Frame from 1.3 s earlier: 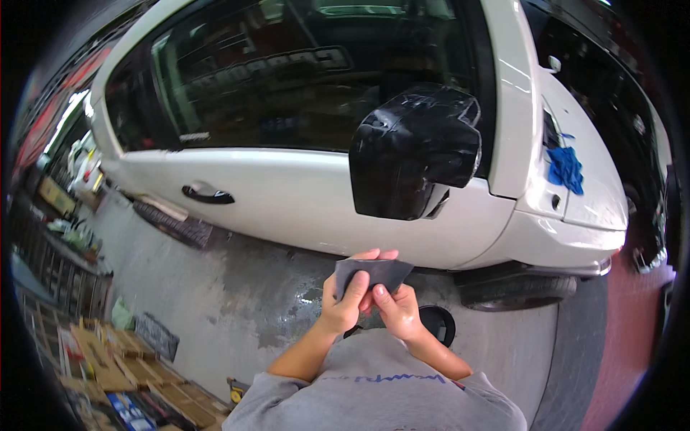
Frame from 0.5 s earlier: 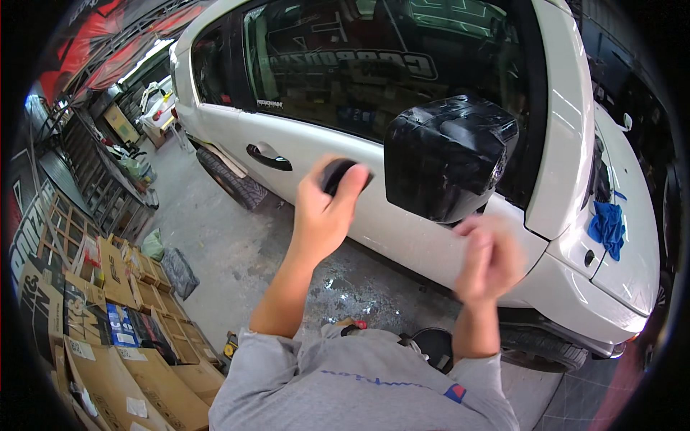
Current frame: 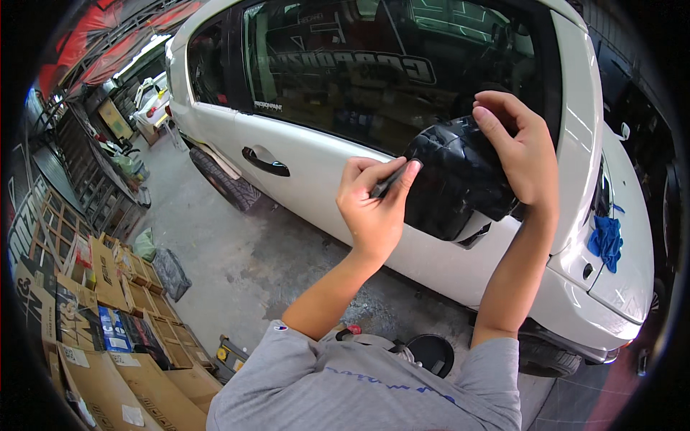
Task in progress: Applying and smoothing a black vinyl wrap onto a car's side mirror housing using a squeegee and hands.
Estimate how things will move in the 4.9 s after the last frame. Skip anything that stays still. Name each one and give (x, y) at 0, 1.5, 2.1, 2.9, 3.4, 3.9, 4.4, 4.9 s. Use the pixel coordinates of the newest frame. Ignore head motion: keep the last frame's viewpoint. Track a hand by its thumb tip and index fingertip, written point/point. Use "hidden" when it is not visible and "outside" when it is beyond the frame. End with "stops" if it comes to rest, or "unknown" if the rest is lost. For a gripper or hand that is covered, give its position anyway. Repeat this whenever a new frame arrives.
dark gray flexible squeegee sheet: (390, 179) (398, 130) (381, 140) (403, 126) (409, 130) (405, 152) (403, 152) (418, 128)
left hand: (413, 167)/(401, 158) (419, 127)/(405, 118) (408, 140)/(398, 130) (424, 122)/(420, 111) (434, 127)/(429, 118) (428, 145)/(428, 133) (426, 145)/(422, 136) (438, 130)/(437, 119)

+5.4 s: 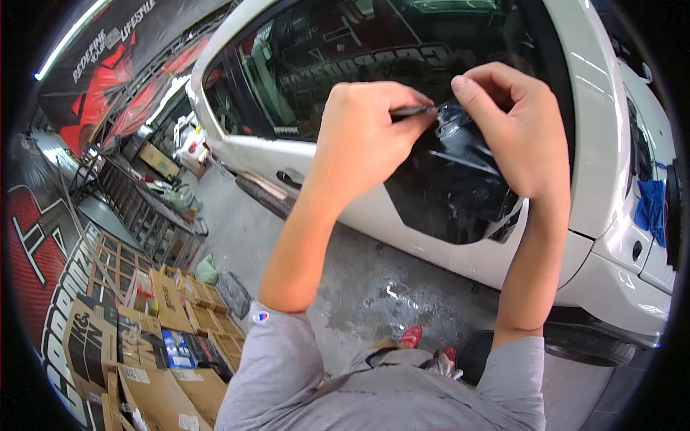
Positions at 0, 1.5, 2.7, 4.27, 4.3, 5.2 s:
dark gray flexible squeegee sheet: (411, 111) (393, 192) (410, 230) (425, 228) (425, 223) (417, 209)
left hand: (426, 115)/(421, 105) (405, 170)/(395, 165) (418, 210)/(410, 206) (432, 207)/(416, 201) (431, 201)/(415, 195) (424, 183)/(408, 178)
right hand: (461, 86)/(466, 92) (486, 77)/(489, 83) (507, 71)/(498, 72) (511, 70)/(499, 71) (510, 70)/(499, 72) (505, 78)/(494, 81)

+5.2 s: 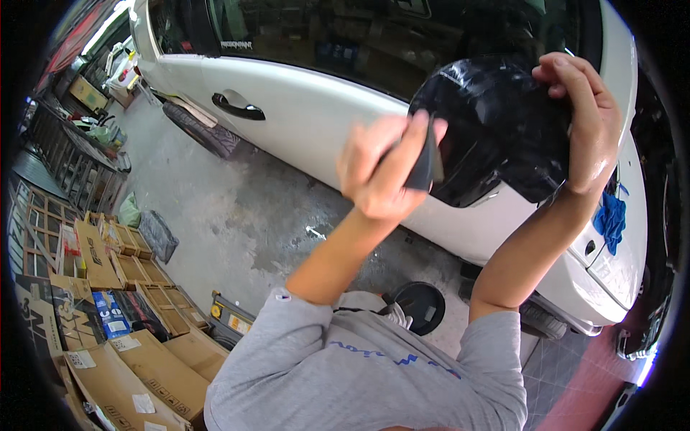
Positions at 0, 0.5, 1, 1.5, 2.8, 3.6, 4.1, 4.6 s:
dark gray flexible squeegee sheet: (422, 158) (419, 158) (400, 197) (408, 165) (405, 85) (370, 209) (382, 237) (400, 179)
left hand: (430, 129)/(424, 120) (425, 130)/(420, 118) (407, 176)/(402, 171) (419, 148)/(411, 138) (443, 76)/(428, 57) (361, 212)/(377, 201) (360, 147)/(393, 155) unknown
right hand: (561, 65)/(541, 58) (563, 64)/(542, 57) (559, 59)/(539, 48) (565, 65)/(548, 57) (543, 58)/(526, 57) (364, 222)/(369, 209) (375, 228)/(405, 227) (393, 166)/(428, 171)

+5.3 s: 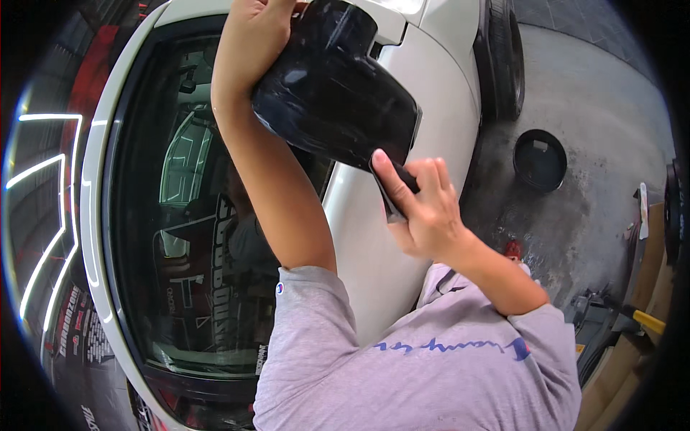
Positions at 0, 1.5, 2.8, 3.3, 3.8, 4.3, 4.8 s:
dark gray flexible squeegee sheet: (392, 190) (391, 153) (390, 193) (392, 193) (406, 207) (388, 205) (373, 194)
right hand: (391, 203)/(376, 154) (387, 158)/(364, 98) (385, 200)/(375, 162) (378, 206)/(365, 158) (399, 211)/(382, 179) (377, 229)/(394, 172) (373, 213)/(398, 161)

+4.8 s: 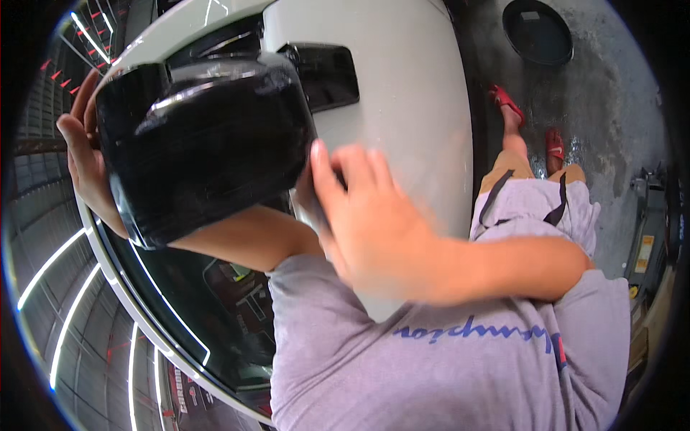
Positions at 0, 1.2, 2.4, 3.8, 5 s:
dark gray flexible squeegee sheet: (316, 192) (302, 202) (348, 184) (329, 188) (316, 111)
left hand: (56, 122)/(98, 72) (44, 122)/(82, 79) (46, 222)/(64, 110) (31, 152)/(67, 100) (35, 184)/(68, 117)
right hand: (332, 211)/(326, 132) (317, 232)/(310, 154) (365, 172)/(311, 147) (335, 228)/(327, 137) (304, 143)/(301, 73)

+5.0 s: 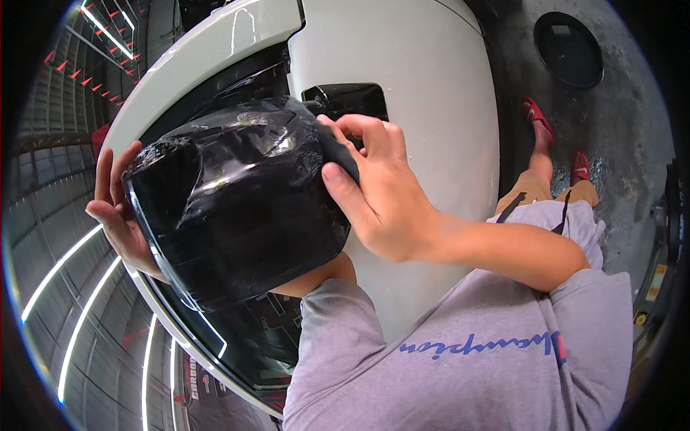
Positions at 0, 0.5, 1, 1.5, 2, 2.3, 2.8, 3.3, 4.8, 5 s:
dark gray flexible squeegee sheet: (339, 156) (332, 174) (321, 220) (300, 215) (247, 204) (187, 269) (104, 217) (105, 247) (109, 180) (113, 140)
left hand: (86, 209)/(111, 146) (84, 208)/(106, 143) (76, 196)/(103, 135) outside outside outside (204, 216)/(184, 213) (252, 142)/(224, 128) (246, 137)/(213, 140) (237, 137)/(211, 139)
right hand: (328, 183)/(325, 120) (328, 216)/(312, 133) (343, 241)/(290, 186) (313, 214)/(229, 175) (188, 236)/(181, 110) (99, 242)/(110, 180) (125, 214)/(138, 194) (142, 232)/(139, 229) (138, 191)/(128, 156) (138, 155)/(128, 125)

